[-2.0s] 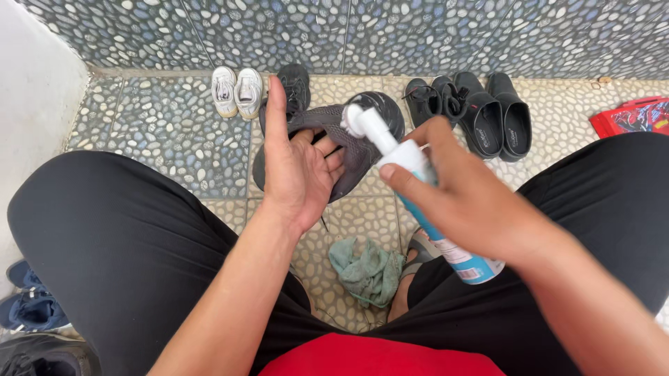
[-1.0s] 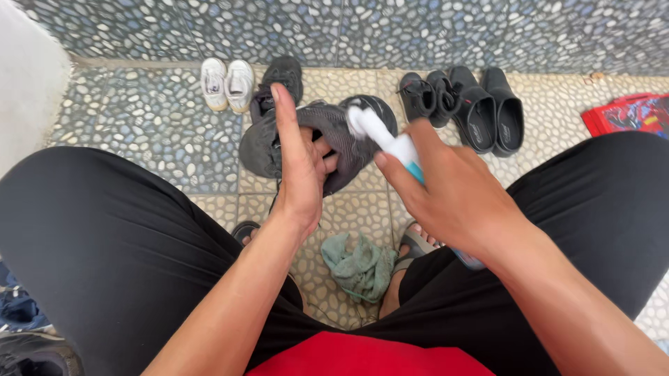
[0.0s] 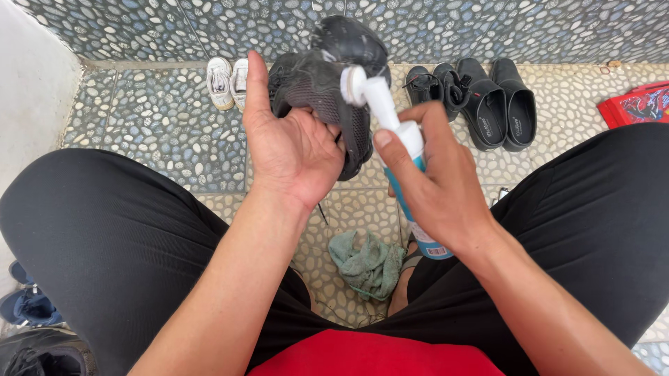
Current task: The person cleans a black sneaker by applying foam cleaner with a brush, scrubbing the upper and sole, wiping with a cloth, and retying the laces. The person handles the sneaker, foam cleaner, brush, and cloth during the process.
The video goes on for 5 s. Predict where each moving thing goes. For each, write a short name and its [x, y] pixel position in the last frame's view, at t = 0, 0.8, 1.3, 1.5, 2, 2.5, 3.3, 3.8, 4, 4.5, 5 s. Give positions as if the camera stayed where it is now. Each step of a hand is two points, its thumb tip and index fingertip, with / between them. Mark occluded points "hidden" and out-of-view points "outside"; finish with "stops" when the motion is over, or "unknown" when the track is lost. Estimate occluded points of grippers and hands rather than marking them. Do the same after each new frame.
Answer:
black sneaker: [329, 96] [304, 142] [304, 144] [305, 144] [332, 114] [332, 131] [300, 107] [296, 90] [301, 93] [318, 98] [323, 143]
blue foam cleaner bottle with brush head: [410, 167] [423, 195] [414, 200] [408, 173] [398, 186] [405, 198] [384, 178] [401, 184] [416, 184] [419, 189] [436, 169]
left hand: [247, 64]/[341, 66] [314, 109]/[330, 99] [322, 110]/[331, 107] [312, 112]/[328, 105] [216, 76]/[327, 81] [210, 89]/[329, 82] [201, 108]/[294, 88] [260, 105]/[293, 64] [260, 111]/[295, 73] [268, 102]/[321, 79] [319, 85]/[330, 69]
right hand: [381, 147]/[400, 120] [378, 175]/[372, 105] [370, 180]/[360, 100] [374, 180]/[364, 98] [373, 180]/[367, 93] [365, 174]/[354, 79] [366, 184]/[359, 105] [381, 176]/[375, 89] [385, 176]/[378, 89] [368, 175]/[357, 75] [395, 179]/[374, 91]

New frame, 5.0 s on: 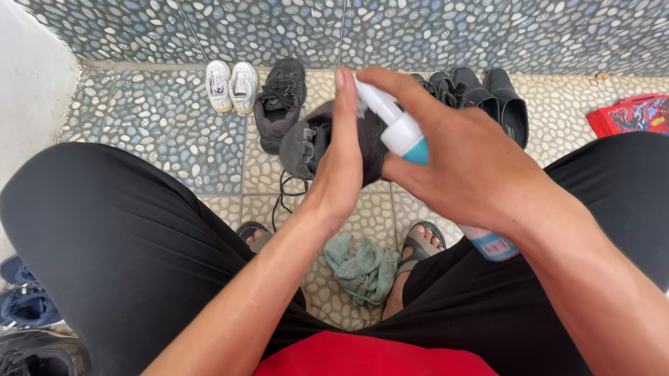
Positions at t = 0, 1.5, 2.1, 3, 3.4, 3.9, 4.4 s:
black sneaker: [322, 141] [339, 83] [317, 74] [286, 125] [283, 137] stops
blue foam cleaner bottle with brush head: [434, 167] [398, 123] [411, 106] [414, 89] [392, 110] [400, 97] [399, 104]
left hand: [318, 83]/[328, 68] [232, 74]/[315, 55] [275, 47]/[330, 45] [335, 113]/[333, 106] [336, 128]/[335, 122] stops
right hand: [392, 177]/[373, 90] [378, 125]/[422, 22] [373, 113]/[377, 30] [341, 74]/[381, 100] [337, 90]/[376, 99] [344, 85]/[383, 90] [348, 97]/[388, 109]

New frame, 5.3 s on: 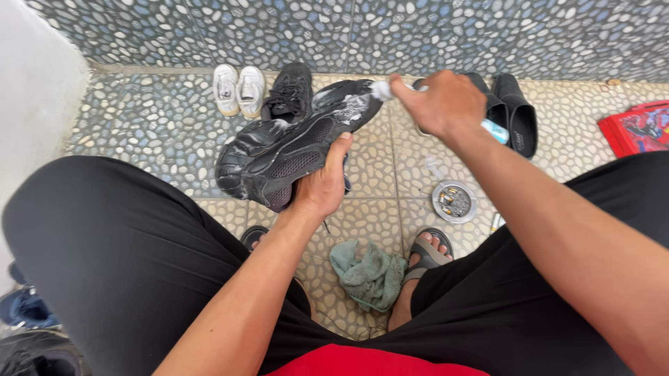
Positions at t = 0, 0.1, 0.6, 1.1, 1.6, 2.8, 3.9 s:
black sneaker: [298, 144] [302, 143] [334, 133] [334, 136] [330, 138] [329, 148] [330, 151]
blue foam cleaner bottle with brush head: [444, 113] [440, 114] [453, 110] [408, 112] [421, 129] [403, 147] [401, 141]
left hand: [345, 137]/[348, 135] [339, 133]/[342, 129] [279, 104]/[338, 99] [255, 106]/[328, 95] [253, 103]/[317, 89] [265, 110]/[333, 108] [280, 104]/[338, 107]
right hand: [376, 87]/[409, 109] [379, 84]/[411, 102] [379, 90]/[414, 103] [378, 110]/[404, 85] [386, 100]/[396, 118] [370, 134]/[381, 102] [363, 121]/[371, 119]

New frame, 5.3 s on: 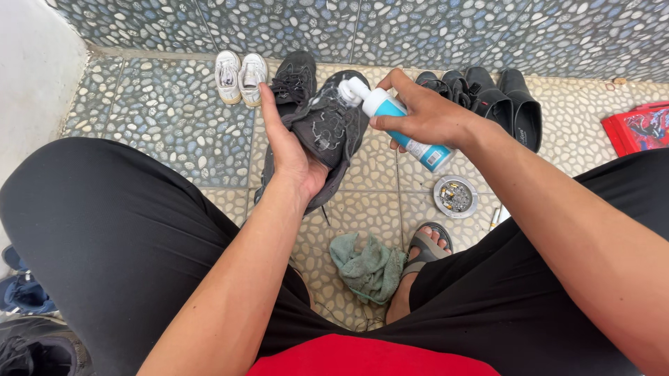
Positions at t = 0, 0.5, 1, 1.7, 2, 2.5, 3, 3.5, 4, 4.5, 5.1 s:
black sneaker: [326, 134] [329, 138] [334, 141] [338, 122] [342, 108] [352, 110] [345, 104] [371, 116] [358, 102] [343, 97] [337, 91]
blue foam cleaner bottle with brush head: [399, 123] [395, 124] [397, 137] [414, 115] [420, 110] [428, 102] [450, 119] [451, 90] [451, 96] [447, 126] [445, 129]
left hand: [259, 87]/[319, 82] [255, 91]/[327, 84] [265, 90]/[333, 90] [280, 61]/[345, 64] [262, 49]/[345, 46] [262, 51]/[349, 43] [241, 48]/[341, 45] [261, 50]/[347, 56] [264, 30]/[355, 30] [250, 56]/[339, 54] [234, 51]/[318, 42]
right hand: [374, 120]/[380, 94] [367, 120]/[365, 77] [365, 126]/[359, 84] [382, 109]/[381, 67] [396, 107]/[394, 60] [410, 99]/[409, 44] [421, 100]/[416, 56] [423, 95]/[423, 32] [424, 102]/[424, 41] [419, 111]/[423, 55] [413, 106]/[415, 41]

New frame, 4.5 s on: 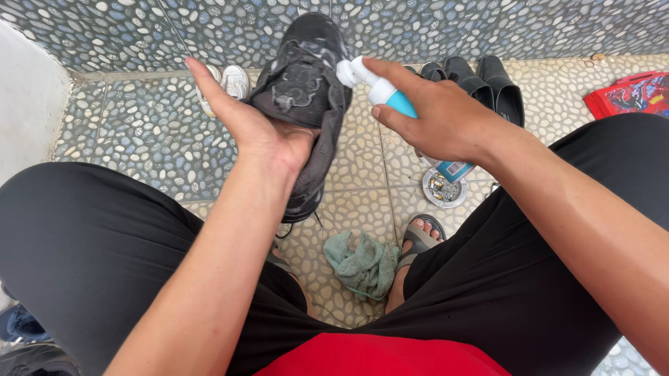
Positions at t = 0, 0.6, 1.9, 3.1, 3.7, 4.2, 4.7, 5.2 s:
black sneaker: [305, 99] [300, 94] [316, 105] [318, 100] [324, 109] [299, 92] [326, 107] [319, 108]
blue foam cleaner bottle with brush head: [410, 117] [405, 120] [400, 93] [402, 82] [402, 85] [413, 112] [403, 92] [404, 94]
left hand: [203, 69]/[298, 58] [188, 66]/[276, 49] [198, 52]/[297, 49] [201, 59]/[301, 49] [200, 51]/[306, 40] [188, 48]/[290, 45] [217, 52]/[319, 46] [222, 38]/[321, 46]
right hand: [380, 105]/[378, 50] [370, 100]/[365, 38] [373, 91]/[371, 28] [378, 93]/[376, 27] [377, 92]/[374, 22] [383, 99]/[376, 35] [372, 96]/[369, 30] [365, 99]/[361, 33]

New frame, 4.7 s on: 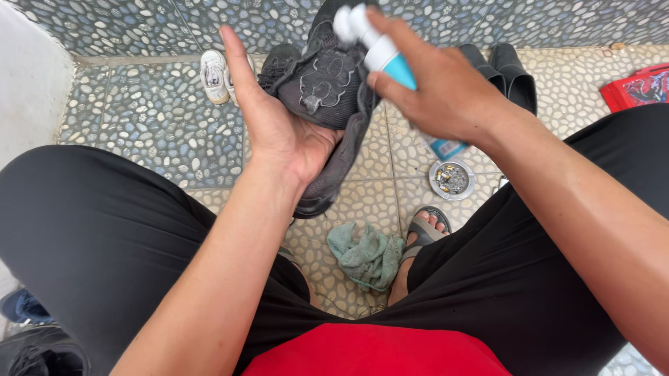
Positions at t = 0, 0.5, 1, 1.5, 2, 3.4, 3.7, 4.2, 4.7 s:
black sneaker: [326, 96] [319, 98] [307, 92] [250, 108] [233, 92] [218, 77] [219, 86] [251, 88] [273, 125]
blue foam cleaner bottle with brush head: [406, 81] [406, 83] [400, 93] [406, 96] [409, 95] [429, 83] [383, 81] [417, 98] [415, 126]
left hand: [213, 38]/[319, 33] [217, 21]/[321, 33] [250, 37]/[266, 12] [256, 35]/outside [315, 56]/[321, 53] [330, 75]/[307, 58] [331, 79]/[314, 47] [346, 88]/[330, 50] [359, 135]/[335, 101]
right hand: [374, 85]/[371, 16] [366, 88]/[363, 19] [365, 95]/[352, 24] [381, 60]/[338, 23] [370, 87]/[342, 20] [378, 90]/[347, 26] [355, 103]/[320, 22] [369, 86]/[341, 25] [375, 128]/[349, 78]

